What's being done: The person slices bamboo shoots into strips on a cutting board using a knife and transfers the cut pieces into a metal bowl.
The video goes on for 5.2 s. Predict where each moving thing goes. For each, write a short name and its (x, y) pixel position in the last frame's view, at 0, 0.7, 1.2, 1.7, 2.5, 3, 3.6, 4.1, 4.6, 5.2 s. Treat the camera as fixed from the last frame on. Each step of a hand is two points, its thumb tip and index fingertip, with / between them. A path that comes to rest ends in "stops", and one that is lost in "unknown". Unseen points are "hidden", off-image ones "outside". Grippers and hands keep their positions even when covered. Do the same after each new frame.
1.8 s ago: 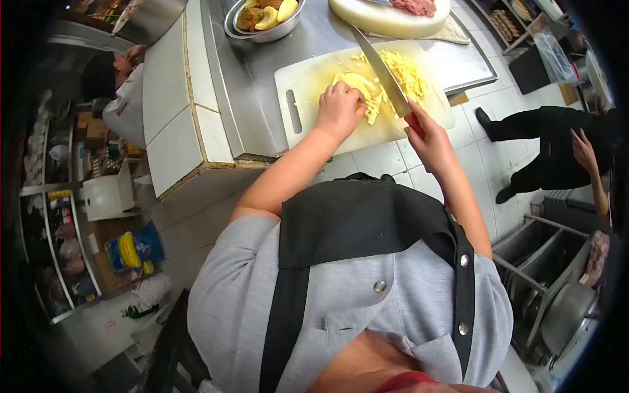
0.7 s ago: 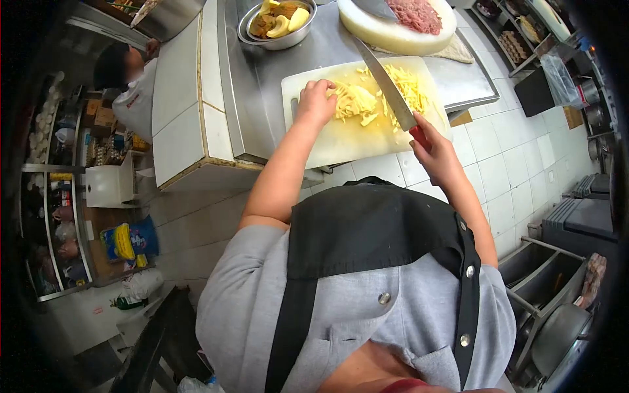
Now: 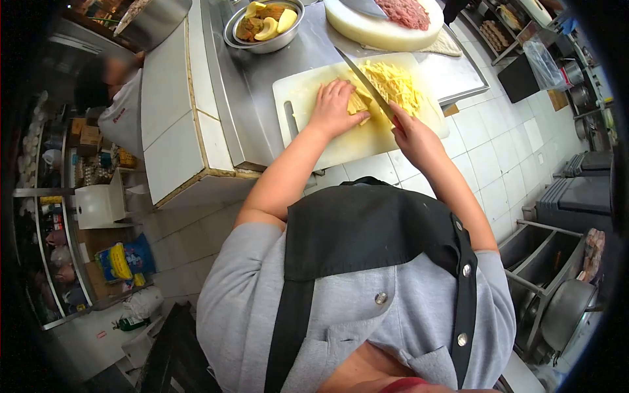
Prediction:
red-handled chef's knife: (374, 92) (363, 87) (364, 88) (362, 86) (352, 79) stops
stack of bamboo shoot slices: (355, 101) (343, 99) (343, 102) (345, 100) stops
left hand: (363, 113)/(355, 89) (362, 129)/(357, 123) (324, 94)/(319, 92) (354, 105)/(341, 79) (357, 111)/(343, 90) unknown
right hand: (397, 130)/(393, 105) (387, 115)/(380, 94) (389, 117)/(380, 95) (386, 113)/(378, 91) (376, 104)/(366, 80) (380, 108)/(370, 83) (377, 115)/(370, 88) (373, 112)/(365, 83) stops

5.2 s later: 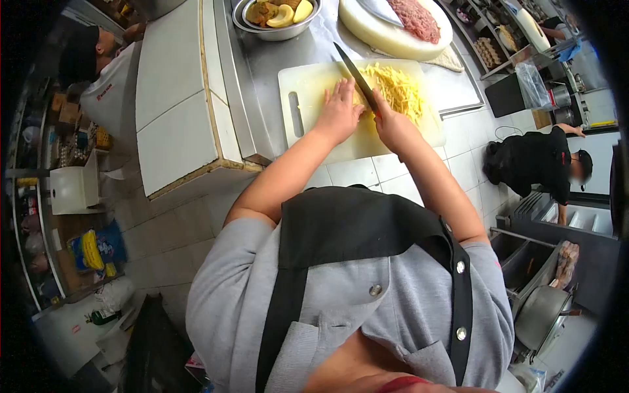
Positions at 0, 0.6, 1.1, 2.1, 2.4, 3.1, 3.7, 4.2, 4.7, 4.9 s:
red-handled chef's knife: (362, 84) (358, 80) (354, 79) (351, 81) (348, 78) (354, 81) (351, 83) (353, 79) (358, 95) (353, 89)
left hand: (360, 106)/(351, 84) (344, 102)/(344, 95) (348, 104)/(345, 97) (345, 102)/(345, 98) (346, 100)/(345, 99) (349, 98)/(349, 97) stops
right hand: (379, 117)/(377, 90) (378, 117)/(375, 90) (374, 116)/(371, 89) (373, 120)/(370, 93) (366, 118)/(363, 90) (381, 104)/(370, 78) (372, 127)/(368, 95) (369, 120)/(368, 89) (379, 134)/(375, 103) (375, 132)/(368, 102)

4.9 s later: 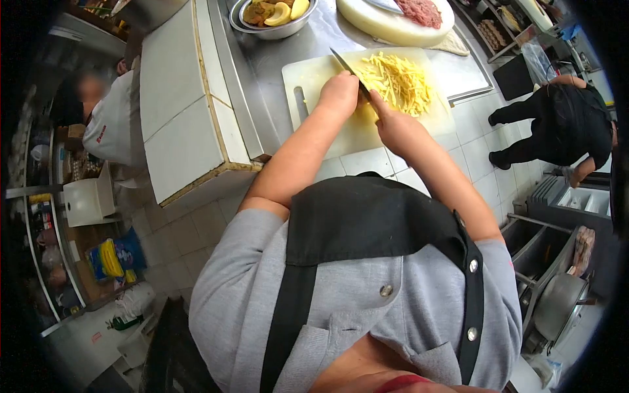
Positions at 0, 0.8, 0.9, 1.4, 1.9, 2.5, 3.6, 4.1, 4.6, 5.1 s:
red-handled chef's knife: (358, 81) (359, 82) (359, 82) (354, 78) (358, 80) (348, 74) (350, 78) (348, 77) (351, 79) (346, 76)
right hand: (383, 123)/(374, 93) (382, 127)/(377, 92) (382, 127)/(377, 93) (376, 123)/(367, 93) (381, 126)/(376, 92) (371, 116)/(361, 85) (373, 118)/(367, 86) (377, 117)/(366, 86) (384, 111)/(367, 79) (369, 101)/(358, 72)

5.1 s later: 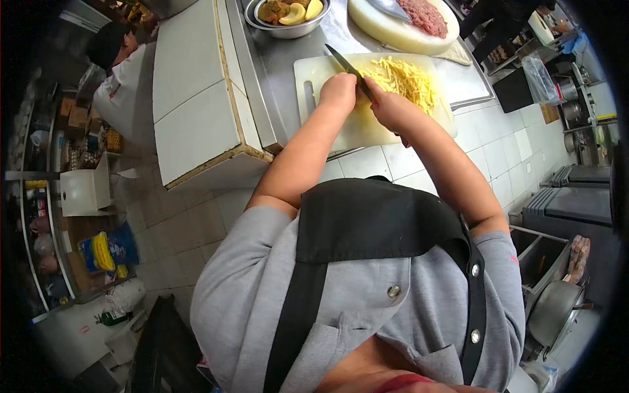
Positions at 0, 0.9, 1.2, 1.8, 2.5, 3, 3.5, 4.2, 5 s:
red-handled chef's knife: (357, 76) (350, 76) (356, 80) (350, 76) (350, 79) (343, 77) (346, 81) (339, 78) (340, 82)
stack of bamboo shoot slices: (357, 92) (355, 94) (356, 96) (355, 95) (349, 96) (348, 94) (348, 96) (344, 96) hidden
left hand: (350, 85)/(352, 85) (350, 88)/(349, 88) (349, 87)/(350, 88) (349, 90)/(348, 91) (340, 93)/(342, 93) (343, 89)/(343, 89) (340, 90)/(340, 92) (335, 89)/(336, 91) (332, 93)/(333, 94)
right hand: (378, 100)/(369, 73) (382, 117)/(368, 89) (384, 114)/(371, 84) (375, 113)/(364, 81) (369, 106)/(365, 79) (370, 114)/(359, 80) (376, 113)/(363, 86) (361, 111)/(348, 77) (364, 113)/(353, 84)

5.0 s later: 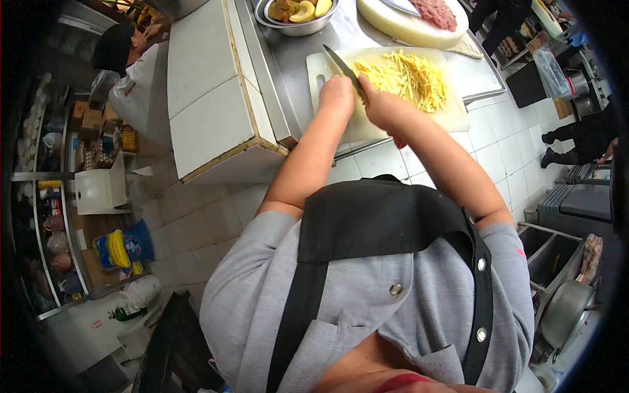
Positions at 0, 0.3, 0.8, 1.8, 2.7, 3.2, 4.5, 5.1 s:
red-handled chef's knife: (352, 77) (369, 76) (404, 69) (394, 69) (492, 109) (456, 105) (400, 96) (364, 115)
pile of yellow bamboo shoot strips: (408, 79) (408, 79) (406, 80) (419, 77) (414, 80) (404, 80) (422, 78) (422, 78)
left hand: (345, 88)/(346, 89) (342, 86)/(341, 80) (360, 66)/(365, 59) (416, 92)/(425, 85) (408, 80)/(411, 69) (355, 71)/(329, 59) (333, 83)/(317, 74) (323, 92)/(305, 84)
right hand: (376, 107)/(365, 79) (379, 100)/(377, 75) (416, 94)/(415, 74) (427, 108)/(439, 65) (518, 159)/(510, 132) (463, 149)/(463, 126) (415, 123)/(408, 104) (386, 143)/(378, 117)

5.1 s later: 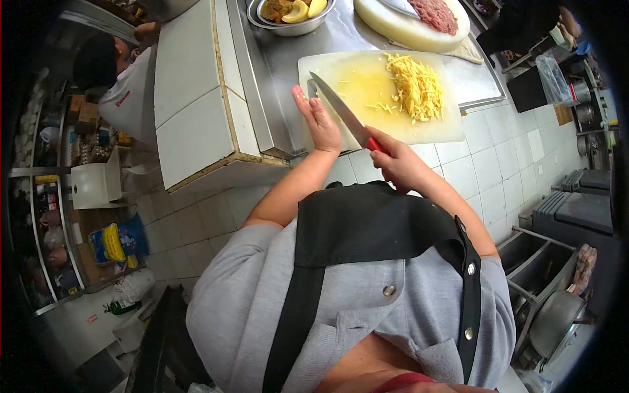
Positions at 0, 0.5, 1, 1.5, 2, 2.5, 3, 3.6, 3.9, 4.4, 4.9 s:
red-handled chef's knife: (353, 124) (397, 109) (432, 113) (469, 114) (463, 109) (467, 102) (467, 101) (463, 103) (475, 107) (491, 118) (480, 89)
pile of yellow bamboo shoot strips: (416, 87) (418, 88) (433, 89) (419, 90) (434, 94) stops
left hand: (311, 99)/(294, 89) (319, 91)/(301, 81) (338, 67)/(309, 62) (414, 60)/(396, 47) (434, 71)/(431, 67) (393, 45)/(383, 42) (384, 42)/(377, 37) (381, 66)/(380, 61) (449, 72)/(454, 59) (432, 79)/(439, 77) (437, 88)/(445, 75)
right hand: (374, 154)/(367, 127) (414, 151)/(412, 127) (449, 156)/(445, 129) (476, 152)/(475, 127) (474, 151)/(472, 127) (479, 140)/(476, 119) (479, 144)/(477, 123) (479, 144)/(476, 121) (490, 146)/(487, 119) (516, 161)/(513, 137) (500, 145)/(498, 120)

